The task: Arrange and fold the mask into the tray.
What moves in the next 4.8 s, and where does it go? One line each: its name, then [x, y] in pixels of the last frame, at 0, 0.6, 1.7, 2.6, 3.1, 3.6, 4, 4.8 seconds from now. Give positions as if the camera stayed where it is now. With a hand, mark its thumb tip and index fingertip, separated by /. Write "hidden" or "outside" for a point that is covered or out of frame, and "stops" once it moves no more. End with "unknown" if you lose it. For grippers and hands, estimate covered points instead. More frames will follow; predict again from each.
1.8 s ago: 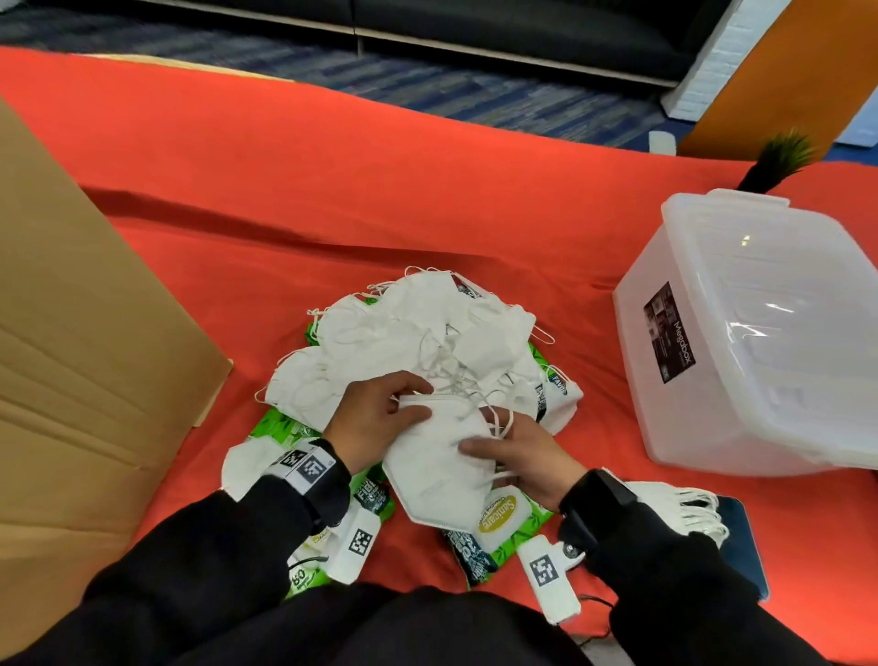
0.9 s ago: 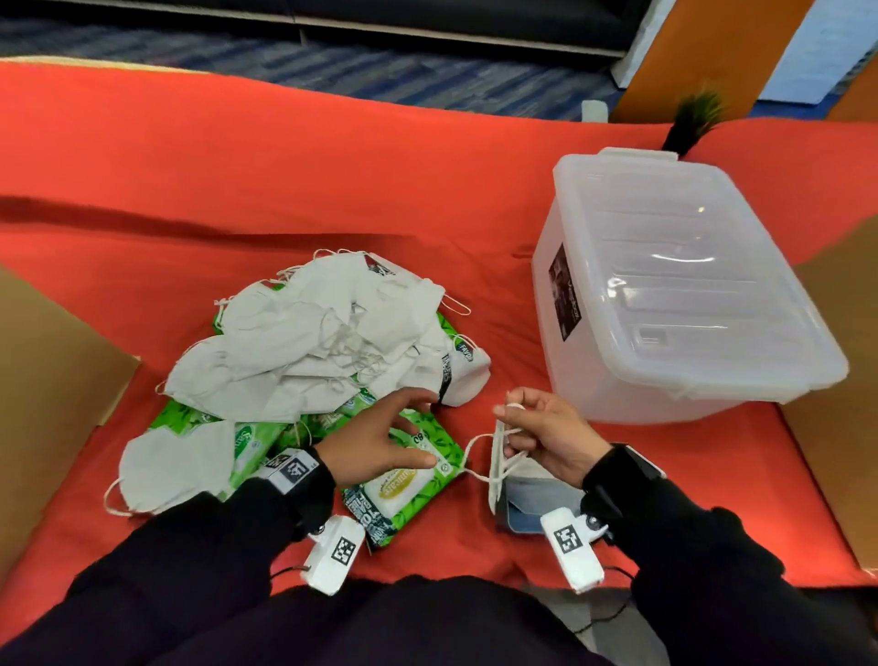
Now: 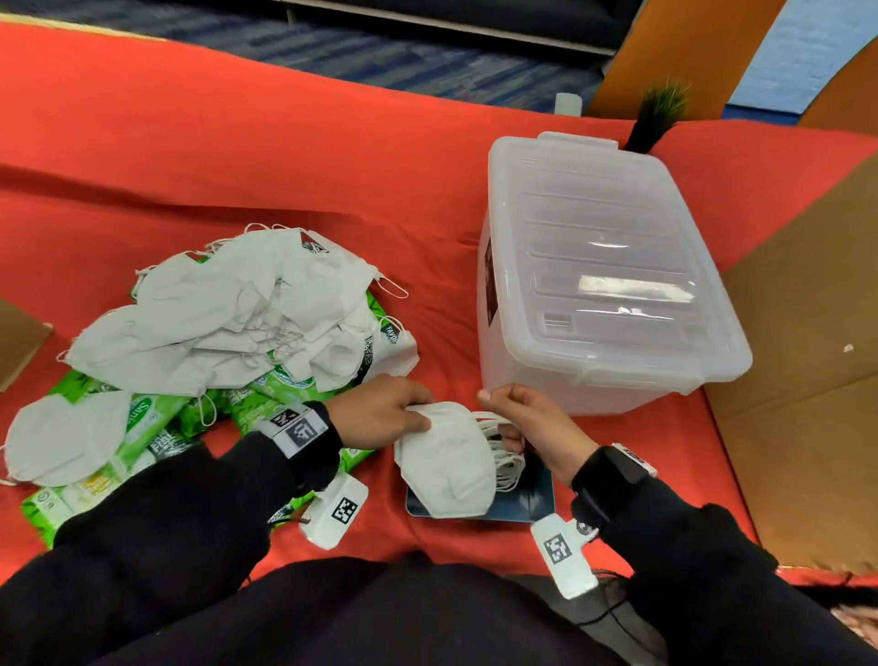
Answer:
white folded face mask: [447, 460] [456, 462] [470, 472] hidden hidden hidden hidden hidden
left hand: [429, 420]/[432, 421] [430, 442]/[419, 435] [458, 469]/[470, 411] [469, 469]/[468, 399] [468, 480]/[459, 398] [286, 388]/[286, 379] [115, 397]/[90, 367] [193, 386]/[208, 296]
right hand: [476, 395]/[489, 406] [518, 423]/[524, 434] [525, 436]/[515, 437] [510, 412]/[469, 424] [516, 418]/[493, 430] [478, 388]/[454, 394] [255, 371]/[253, 362] [228, 367]/[226, 306]

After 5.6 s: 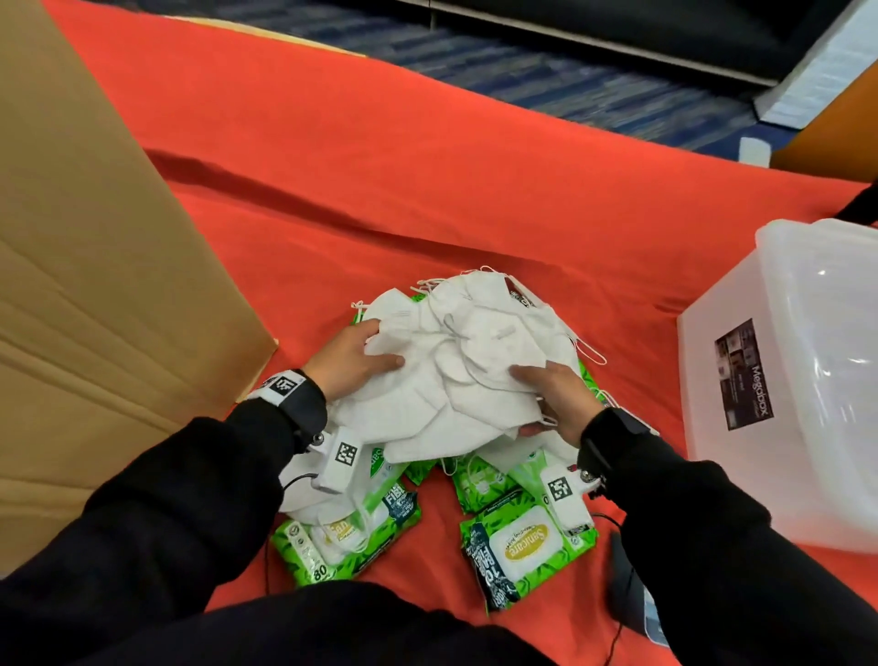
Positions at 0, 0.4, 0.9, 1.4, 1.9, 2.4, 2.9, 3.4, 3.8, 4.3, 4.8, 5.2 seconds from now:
white folded face mask: [502, 350] [555, 372] [525, 426] [500, 437] [521, 443] [512, 449] [514, 492] [494, 481] [510, 449] [603, 513] [728, 596] [738, 639]
left hand: [401, 360]/[397, 338] [425, 404]/[419, 349] [413, 365]/[430, 357] [470, 444]/[468, 407] [481, 432]/[507, 428] [490, 446]/[479, 387] [501, 467]/[517, 463] [505, 449]/[495, 439] [504, 426]/[505, 414] [586, 504]/[567, 452] [704, 573]/[719, 557] [706, 633]/[699, 606]
right hand: [508, 373]/[505, 374] [576, 383]/[569, 371] [544, 431]/[543, 415] [513, 447]/[522, 417] [543, 441]/[528, 422] [530, 449]/[535, 420] [510, 438]/[507, 454] [507, 475]/[506, 432] [526, 482]/[514, 473] [655, 509]/[664, 514] [785, 598]/[782, 591] [778, 648]/[779, 624]

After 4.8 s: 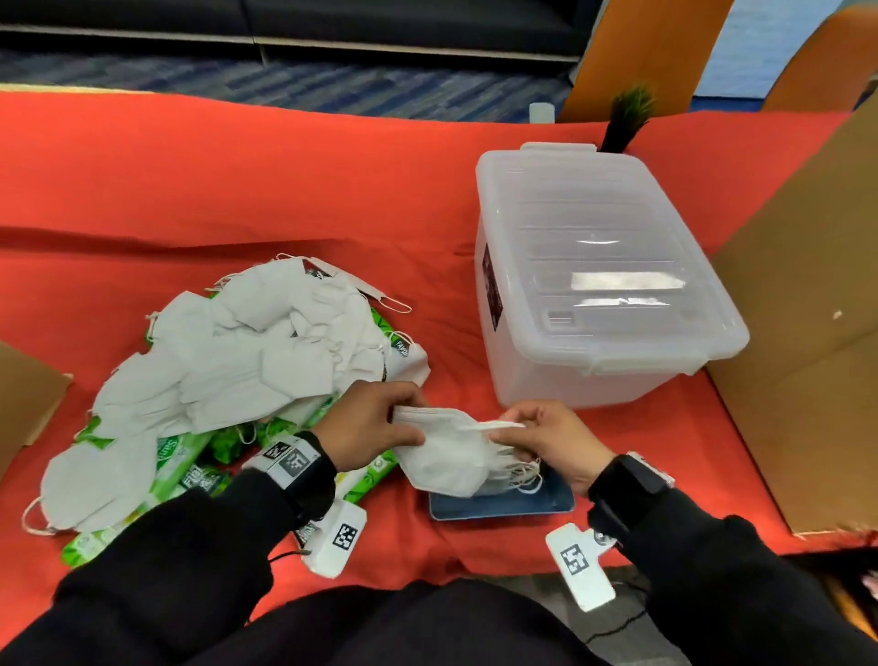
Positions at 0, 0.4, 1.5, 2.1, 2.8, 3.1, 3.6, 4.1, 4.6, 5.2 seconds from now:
white folded face mask: [446, 450] [486, 489] [469, 487] hidden hidden hidden hidden hidden hidden hidden
white folded face mask: hidden hidden [295, 365] [295, 365] [334, 353] [310, 335] [273, 351] [245, 363] [243, 356] [207, 392]
white folded face mask: hidden hidden hidden hidden hidden [51, 373] outside [72, 329] [39, 305] [138, 378]
left hand: [422, 438]/[425, 420] [462, 494]/[449, 473] [428, 478]/[429, 455] [194, 453]/[175, 383] [209, 459]/[234, 435] [162, 413]/[174, 379] [67, 448]/[54, 434] [148, 364]/[148, 350] [133, 342]/[118, 324] [245, 419]/[222, 361]
right hand: [492, 437]/[496, 434] [514, 483]/[522, 467] [500, 449]/[503, 441] [286, 405]/[277, 367] [347, 340]/[339, 324] [320, 334]/[322, 320] [289, 347]/[285, 336] [268, 367]/[266, 351] [280, 360]/[286, 344] [252, 387]/[255, 386]

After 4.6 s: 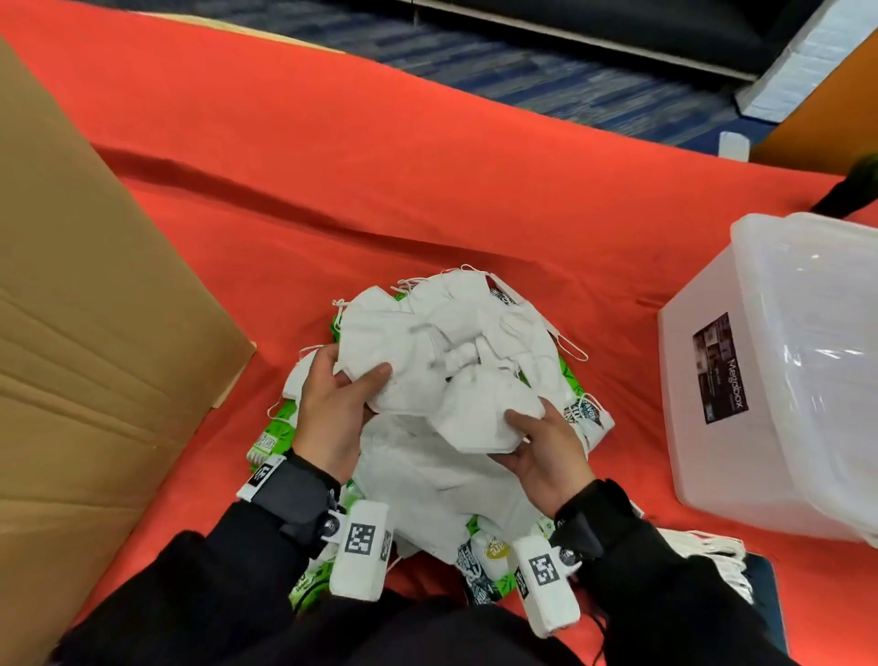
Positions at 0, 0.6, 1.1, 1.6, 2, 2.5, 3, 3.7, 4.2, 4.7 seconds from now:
white folded face mask: [483, 409] [484, 467] [533, 562] outside outside outside outside outside outside hidden
white folded face mask: [388, 360] [480, 473] [551, 585] outside outside outside outside outside outside hidden
white folded face mask: hidden [308, 485] [308, 485] [308, 485] [308, 485] [308, 485] [308, 485] [308, 485] [308, 485] [316, 455]
left hand: [388, 371]/[372, 344] [480, 483]/[451, 403] [478, 496]/[470, 501] [591, 565]/[551, 561] [638, 560]/[620, 576] [650, 628]/[644, 621] [657, 626]/[685, 551] [716, 635]/[696, 526] [677, 599]/[642, 486] [394, 474]/[397, 456]
right hand: [504, 414]/[504, 392] [494, 450]/[481, 440] [593, 474]/[607, 494] [707, 533]/[750, 551] [733, 545]/[743, 549] [760, 649]/[755, 639] [757, 571]/[737, 561] [748, 554]/[694, 549] [797, 564]/[744, 553] [692, 508]/[660, 503]

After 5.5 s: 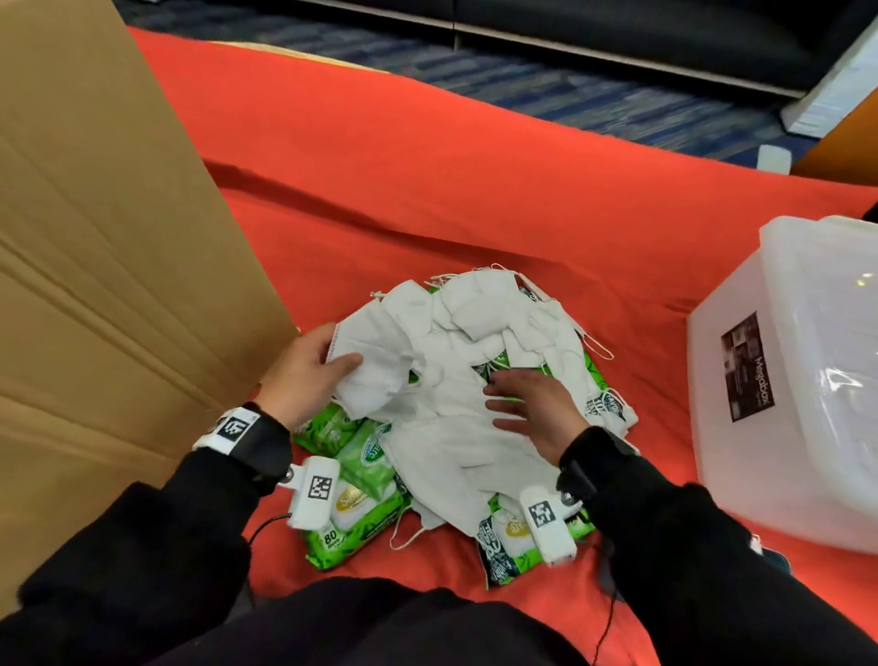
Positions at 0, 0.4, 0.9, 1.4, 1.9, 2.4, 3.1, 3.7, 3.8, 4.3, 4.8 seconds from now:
white folded face mask: [370, 360] [416, 374] [388, 353] [439, 358] [429, 395] [443, 370] [441, 399] [472, 426] [487, 432] [578, 490] [667, 553]
white folded face mask: hidden hidden [496, 343] [489, 356] [485, 337] [450, 369] [448, 387] [475, 417] [490, 421] [578, 485] [667, 547]
left hand: [362, 356]/[364, 342] [396, 371]/[402, 345] [377, 368]/[371, 326] [428, 357]/[436, 334] [424, 367]/[437, 348] [429, 363]/[437, 340] [421, 390]/[423, 366] [444, 416]/[444, 392] [458, 419]/[456, 398] [558, 447]/[575, 432] [645, 519]/[641, 507]
right hand: [497, 380]/[490, 379] [488, 366]/[479, 340] [508, 335]/[509, 333] [501, 368]/[496, 359] [510, 355]/[511, 343] [480, 403]/[467, 384] [504, 382]/[507, 385] [555, 401]/[560, 413] [540, 402]/[550, 417] [612, 497]/[616, 498] [773, 560]/[773, 556]

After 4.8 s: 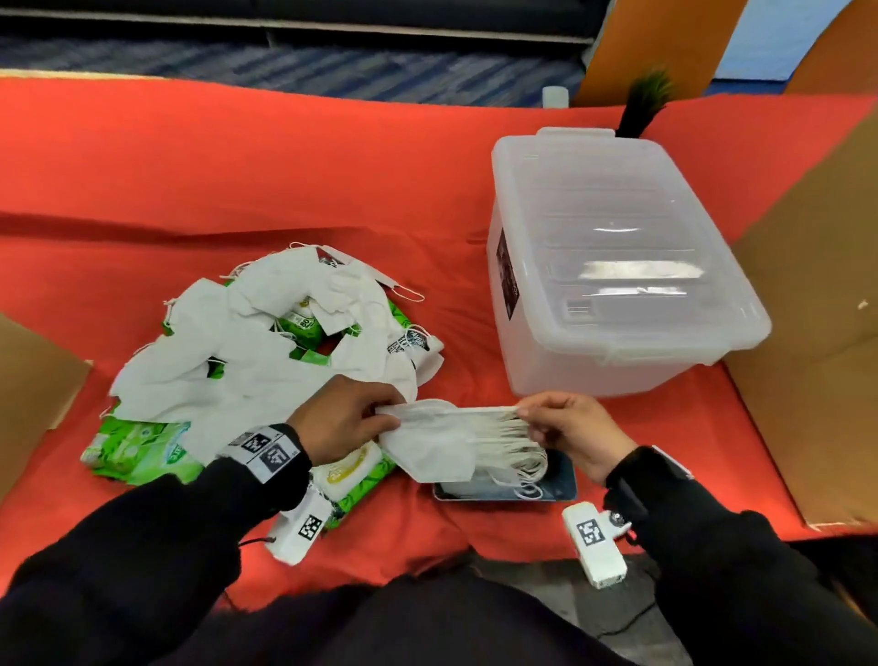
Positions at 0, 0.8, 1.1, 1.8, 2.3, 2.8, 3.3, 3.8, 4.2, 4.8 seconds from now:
white folded face mask: [432, 442] [484, 437] [523, 490] [502, 475] [492, 479] [481, 481] hidden hidden hidden hidden
white folded face mask: [435, 438] [487, 434] [524, 487] [503, 471] [493, 474] [481, 477] hidden hidden hidden hidden
left hand: [400, 420]/[403, 412] [447, 448]/[446, 438] [482, 478]/[489, 467] [462, 469]/[466, 457] [449, 490]/[454, 485] [452, 460]/[423, 433] [455, 472]/[434, 445] [460, 479]/[468, 402] [480, 490]/[477, 401] [510, 495]/[479, 401]
right hand: [516, 417]/[515, 414] [516, 466]/[517, 461] [520, 471]/[524, 468] [519, 453]/[519, 443] [523, 461]/[519, 443] [539, 415]/[532, 424] [524, 404]/[491, 428] [537, 401]/[498, 420] stops

